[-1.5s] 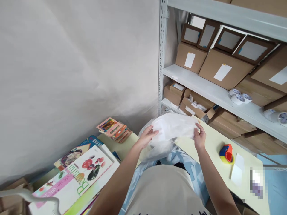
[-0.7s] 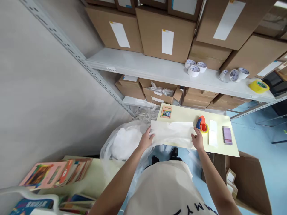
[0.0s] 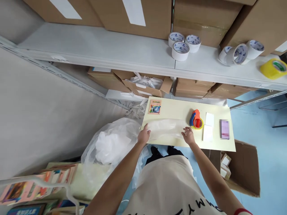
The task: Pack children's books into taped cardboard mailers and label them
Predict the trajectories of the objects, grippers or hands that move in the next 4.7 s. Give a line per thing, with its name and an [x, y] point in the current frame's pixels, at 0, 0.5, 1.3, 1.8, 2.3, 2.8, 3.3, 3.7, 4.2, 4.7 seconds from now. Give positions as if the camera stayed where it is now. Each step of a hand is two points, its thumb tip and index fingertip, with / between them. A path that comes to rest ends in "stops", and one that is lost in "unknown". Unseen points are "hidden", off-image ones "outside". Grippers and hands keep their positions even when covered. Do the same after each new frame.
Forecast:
small orange children's book: [155, 107] [155, 107] [155, 107] [155, 107] [154, 106] [155, 108] [178, 130] [182, 130] stops
left hand: [149, 131]/[147, 125] [160, 135]/[159, 129] [164, 138]/[162, 130] [162, 137]/[159, 130] [150, 114]/[148, 112] [152, 113]/[154, 112] [174, 137]/[175, 131] [177, 136]/[178, 131] [176, 138]/[175, 128] [177, 138]/[178, 129]
right hand: [182, 131]/[182, 130] [182, 136]/[182, 129] [179, 145]/[178, 134] [179, 138]/[178, 133] [157, 115]/[160, 112] [160, 115]/[162, 112] [182, 136]/[182, 135] [186, 136]/[184, 133] [182, 136]/[186, 129] [185, 134]/[186, 134]

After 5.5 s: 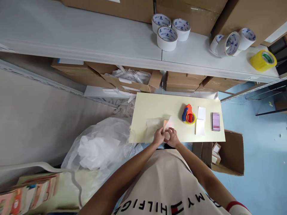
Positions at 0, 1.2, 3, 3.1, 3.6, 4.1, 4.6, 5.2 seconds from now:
white translucent foam wrapping sheet: [158, 126] [170, 125] [145, 105] stops
small orange children's book: [168, 125] [175, 126] [145, 106] stops
left hand: [166, 131]/[167, 129] [171, 133]/[172, 128] [140, 116]/[140, 111] [140, 116]/[139, 110] [138, 128]/[137, 123] [143, 142]/[143, 138] [135, 172]/[134, 167] outside
right hand: [164, 139]/[165, 131] [176, 130]/[177, 127] unknown

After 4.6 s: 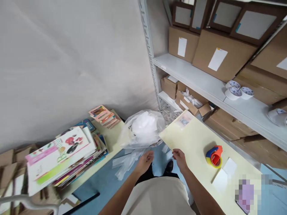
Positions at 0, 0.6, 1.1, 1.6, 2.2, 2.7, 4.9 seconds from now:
cardboard mailer box with white labels: [7, 173] [7, 173] [7, 173] outside hidden outside [189, 138]
left hand: [154, 156]/[155, 153] [90, 192]/[95, 184] outside outside unknown
right hand: [172, 152]/[173, 151] [106, 179]/[114, 173] outside/[47, 214] outside outside [52, 198]/[70, 184] unknown

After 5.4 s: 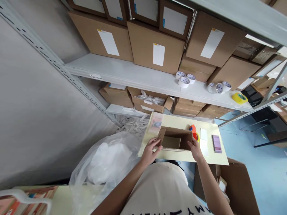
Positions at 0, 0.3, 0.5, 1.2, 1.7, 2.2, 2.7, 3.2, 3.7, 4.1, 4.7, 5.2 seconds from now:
cardboard mailer box with white labels: [175, 140] [174, 140] [175, 140] [174, 140] [174, 138] [174, 138] [171, 139] [172, 136] [172, 137] [180, 139] [182, 142] [177, 140]
orange and blue tape dispenser: [194, 132] [194, 132] [194, 132] [194, 132] [194, 132] [194, 132] [194, 132] [194, 132] [192, 133] [202, 129] [194, 132] [189, 132]
left hand: [160, 145]/[161, 139] [162, 145]/[162, 140] [163, 145]/[163, 141] [165, 155]/[165, 139] [160, 148]/[162, 143] [161, 140]/[157, 133] [163, 141]/[161, 131] [172, 145]/[172, 132] [171, 147]/[171, 131] [178, 148]/[179, 132] [183, 151]/[183, 135] [177, 148]/[182, 135]
right hand: [187, 140]/[187, 133] [186, 142]/[188, 134] [186, 141]/[188, 133] [172, 142]/[183, 133] [185, 156]/[186, 142] [184, 136]/[188, 127] [181, 142]/[185, 133] [186, 139]/[188, 132] [187, 134]/[192, 129] [206, 130]/[205, 124] [198, 127]/[194, 131] [192, 127]/[189, 129]

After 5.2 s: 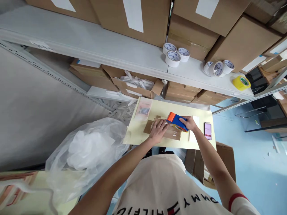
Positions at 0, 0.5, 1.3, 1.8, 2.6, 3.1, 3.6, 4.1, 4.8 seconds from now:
cardboard mailer box with white labels: [164, 129] [164, 131] [167, 133] [166, 132] [166, 132] [162, 130] [159, 129] stops
orange and blue tape dispenser: [178, 122] [179, 127] [178, 130] [176, 131] [176, 131] [186, 130] [187, 130] [186, 125] [185, 127]
left hand: [163, 137]/[169, 124] [168, 130]/[167, 121] [160, 125]/[160, 129] [152, 128]/[151, 128] [159, 141]/[162, 120] [155, 139]/[156, 121] [173, 139]/[173, 122] [175, 139]/[175, 128] unknown
right hand: [179, 118]/[177, 119] [179, 124]/[177, 125] [179, 129]/[178, 127] [176, 129]/[175, 127] [175, 129]/[175, 127] [186, 129]/[185, 128] [187, 129]/[185, 129] [187, 124]/[187, 123] [178, 138]/[180, 124]

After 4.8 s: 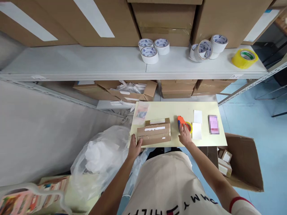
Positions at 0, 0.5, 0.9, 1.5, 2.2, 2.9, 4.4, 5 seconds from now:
cardboard mailer box with white labels: [155, 132] [156, 133] [158, 135] [159, 134] [152, 135] [158, 135] [163, 132] [163, 133]
right hand: [179, 136]/[179, 122] [172, 133]/[173, 129] [169, 131]/[170, 129] [164, 150]/[173, 137] [168, 140]/[165, 136] [163, 140]/[166, 136] [150, 149]/[144, 132] [150, 147]/[143, 132]

